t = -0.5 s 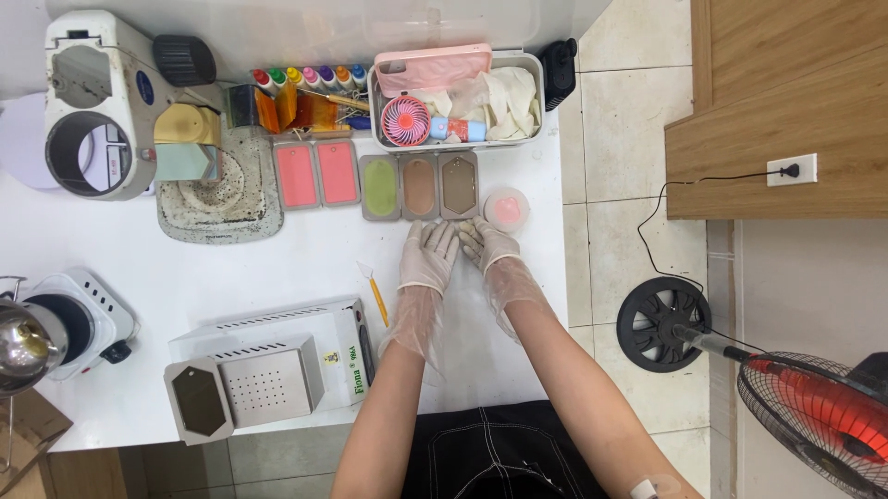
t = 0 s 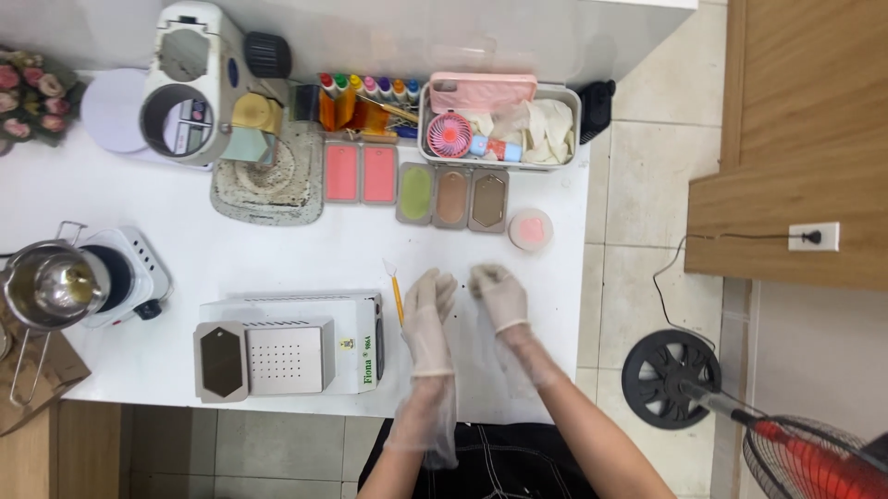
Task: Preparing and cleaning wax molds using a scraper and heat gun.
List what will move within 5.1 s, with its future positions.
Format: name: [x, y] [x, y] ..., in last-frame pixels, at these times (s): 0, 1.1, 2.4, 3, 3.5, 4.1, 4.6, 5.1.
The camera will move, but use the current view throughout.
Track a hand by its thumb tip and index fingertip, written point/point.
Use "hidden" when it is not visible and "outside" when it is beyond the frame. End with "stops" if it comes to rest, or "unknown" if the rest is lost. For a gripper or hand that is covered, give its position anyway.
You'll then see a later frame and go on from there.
green wax mold in gray frame: [415, 193] [415, 193] [431, 223] [434, 267] [436, 265] [435, 269] [336, 315] [0, 414]
yellow-handled scraper: [397, 294] [515, 330] [505, 322] [467, 279] [465, 292] [460, 299] [415, 259] [94, 281]
left hand: [424, 280]/[434, 271] [425, 222]/[431, 217] [437, 241]/[435, 238] [433, 284]/[432, 281] [435, 282]/[435, 277] [435, 289]/[436, 285] [367, 343]/[368, 323] [76, 418]/[116, 371]
right hand: [481, 267]/[476, 271] [507, 350]/[521, 328] [499, 336]/[508, 319] [463, 293]/[462, 272] [461, 304]/[463, 290] [458, 312]/[457, 300] [399, 289]/[391, 255] [38, 329]/[44, 308]

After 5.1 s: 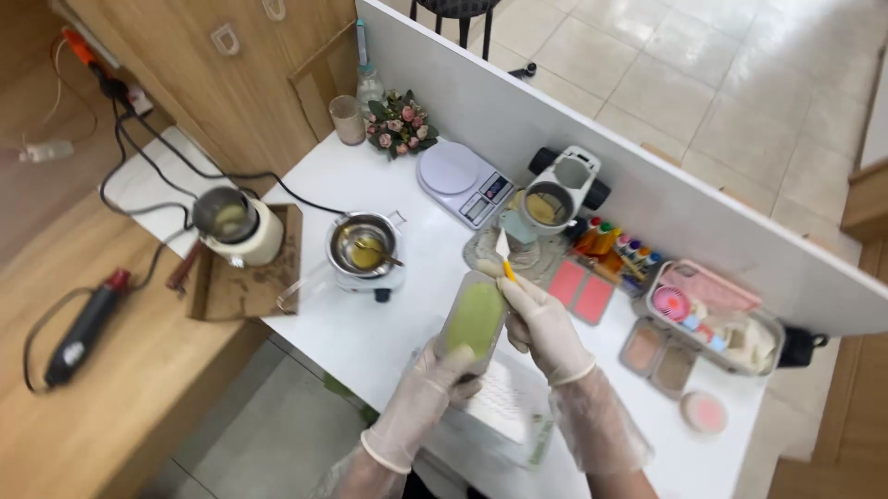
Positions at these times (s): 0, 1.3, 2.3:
green wax mold in gray frame: [473, 320] [370, 228] [374, 234]
yellow-handled scraper: [509, 270] [392, 264] [402, 263]
left hand: [460, 350]/[469, 334] [349, 214]/[363, 208] [354, 219]/[365, 214]
right hand: [505, 282]/[484, 268] [389, 273]/[396, 260] [398, 271]/[410, 260]

